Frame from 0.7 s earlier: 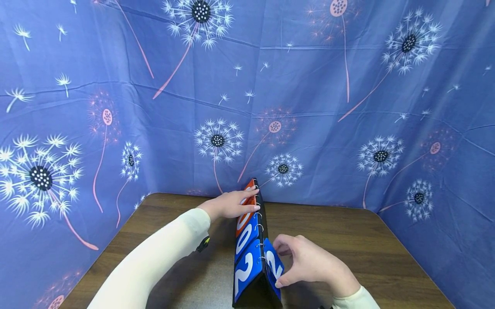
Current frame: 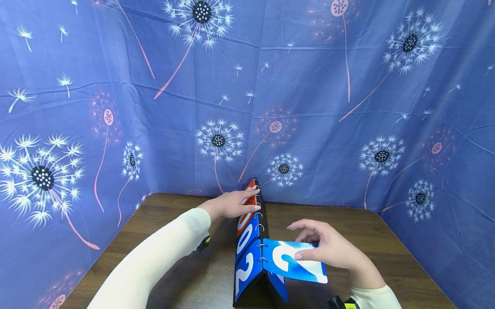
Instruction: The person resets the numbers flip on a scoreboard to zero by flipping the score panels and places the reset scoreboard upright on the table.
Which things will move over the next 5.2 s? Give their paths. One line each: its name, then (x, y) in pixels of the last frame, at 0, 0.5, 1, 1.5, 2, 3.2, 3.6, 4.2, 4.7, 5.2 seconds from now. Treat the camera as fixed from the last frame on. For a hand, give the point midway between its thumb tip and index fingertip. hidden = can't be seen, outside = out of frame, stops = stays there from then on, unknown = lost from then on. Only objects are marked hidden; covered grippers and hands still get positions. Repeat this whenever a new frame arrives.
right hand: (297, 243) (304, 222) (269, 236) (253, 257) (250, 277) (272, 268) (284, 268) (304, 247) (296, 230) (278, 229)

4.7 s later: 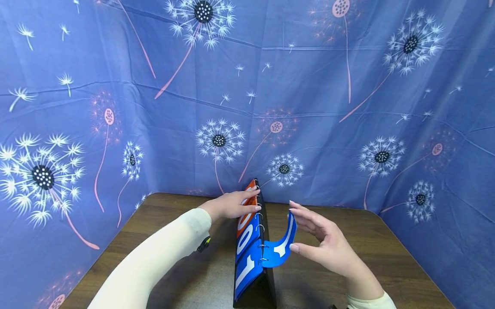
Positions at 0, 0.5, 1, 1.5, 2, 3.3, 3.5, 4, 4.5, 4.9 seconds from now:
flip scoreboard with orange and blue number cards: (254, 245) (255, 245) (255, 244) (255, 245) (254, 241) (253, 243) (253, 243) (252, 240) (254, 234) (253, 233)
right hand: (297, 230) (280, 229) (274, 230) (268, 234) (253, 262) (271, 268) (271, 272) (294, 265) (315, 241) (316, 225)

